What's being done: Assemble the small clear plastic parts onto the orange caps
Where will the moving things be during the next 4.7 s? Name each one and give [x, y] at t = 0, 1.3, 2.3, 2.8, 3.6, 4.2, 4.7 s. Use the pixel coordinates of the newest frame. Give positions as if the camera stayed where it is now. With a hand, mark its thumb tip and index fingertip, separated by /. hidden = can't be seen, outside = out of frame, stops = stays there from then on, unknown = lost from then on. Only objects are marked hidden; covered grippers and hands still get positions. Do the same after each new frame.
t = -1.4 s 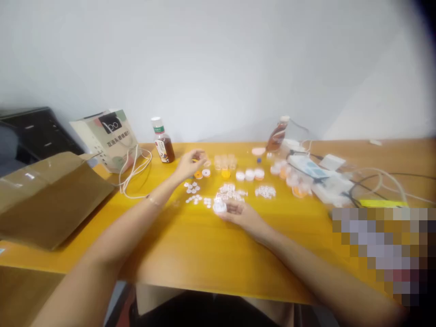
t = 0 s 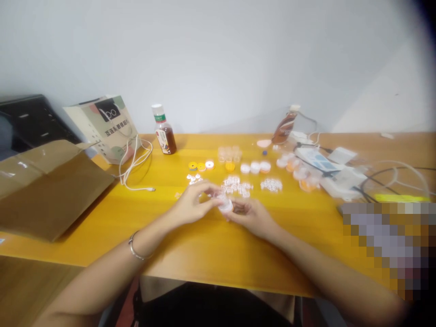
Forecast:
left hand: [223, 201]/[223, 193] [220, 204]/[228, 187] [218, 195]/[222, 180] [223, 198]/[220, 181] [224, 198]/[225, 197] [230, 206]/[231, 203] [230, 204]/[232, 202]
right hand: [223, 214]/[220, 211] [223, 212]/[222, 216] [222, 211]/[221, 213] [222, 210]/[221, 210] [224, 213]/[223, 216] [232, 204]/[225, 211] [230, 206]/[225, 211]

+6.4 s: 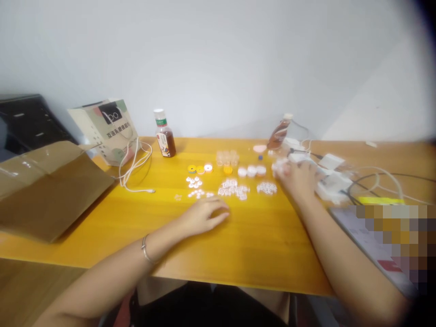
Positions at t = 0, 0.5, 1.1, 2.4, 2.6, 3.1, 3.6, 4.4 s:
orange round cap: [192, 169] [192, 169] [192, 169] [192, 168] [193, 168] [222, 210] [222, 217] [217, 215]
small white disc: hidden hidden [192, 181] [220, 217] [220, 217] hidden hidden hidden
left hand: [227, 214]/[231, 212] [222, 226]/[221, 227] [190, 185]/[190, 185] [193, 172]/[190, 165] [194, 171]/[191, 168] [222, 218]/[225, 207] [221, 217]/[222, 216] [179, 194]/[180, 195]
right hand: [277, 169]/[286, 165] [230, 209]/[242, 217] [231, 208]/[242, 214] [231, 208]/[240, 215] [231, 207]/[239, 214] [230, 207]/[239, 214] [229, 210]/[234, 213] [220, 216]/[223, 214]

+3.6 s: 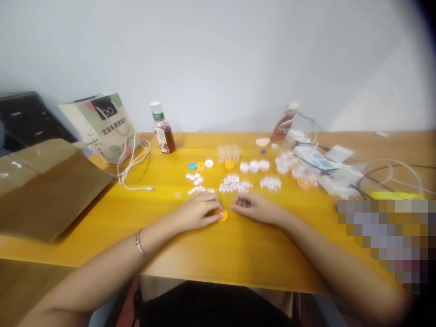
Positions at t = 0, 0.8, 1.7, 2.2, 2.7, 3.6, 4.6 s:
left hand: [222, 215]/[223, 213] [179, 192]/[179, 193] [215, 200]/[214, 200] [220, 201]/[218, 202] [220, 205]/[222, 203] [219, 213]/[221, 213] [215, 214]/[221, 215]
right hand: [230, 207]/[236, 211] [221, 214]/[224, 211] [226, 197]/[226, 200] [223, 204]/[223, 206] [223, 202]/[223, 206] [223, 218]/[220, 210] [222, 216]/[218, 213]

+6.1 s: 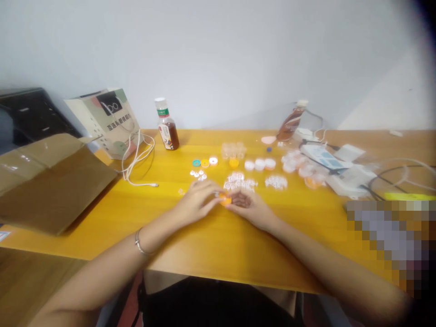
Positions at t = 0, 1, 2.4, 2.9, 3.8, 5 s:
small white plastic gear: hidden hidden [220, 202] [229, 192] [227, 193] hidden
small white plastic gear: hidden hidden hidden [206, 187] [209, 190] [224, 195]
right hand: [226, 206]/[228, 199] [228, 205]/[225, 192] [226, 213]/[221, 199] [230, 201]/[230, 189] stops

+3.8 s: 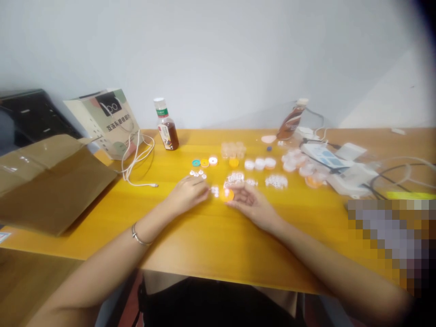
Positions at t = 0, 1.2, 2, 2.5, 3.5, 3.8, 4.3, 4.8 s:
small white plastic gear: [208, 190] [224, 195] [224, 198] stops
left hand: [207, 191]/[207, 191] [218, 203]/[225, 201] [225, 199]/[222, 200] [224, 198]/[220, 198] [224, 198]/[220, 197] [225, 199]/[220, 197] [227, 201]/[218, 197] [225, 197]/[218, 194]

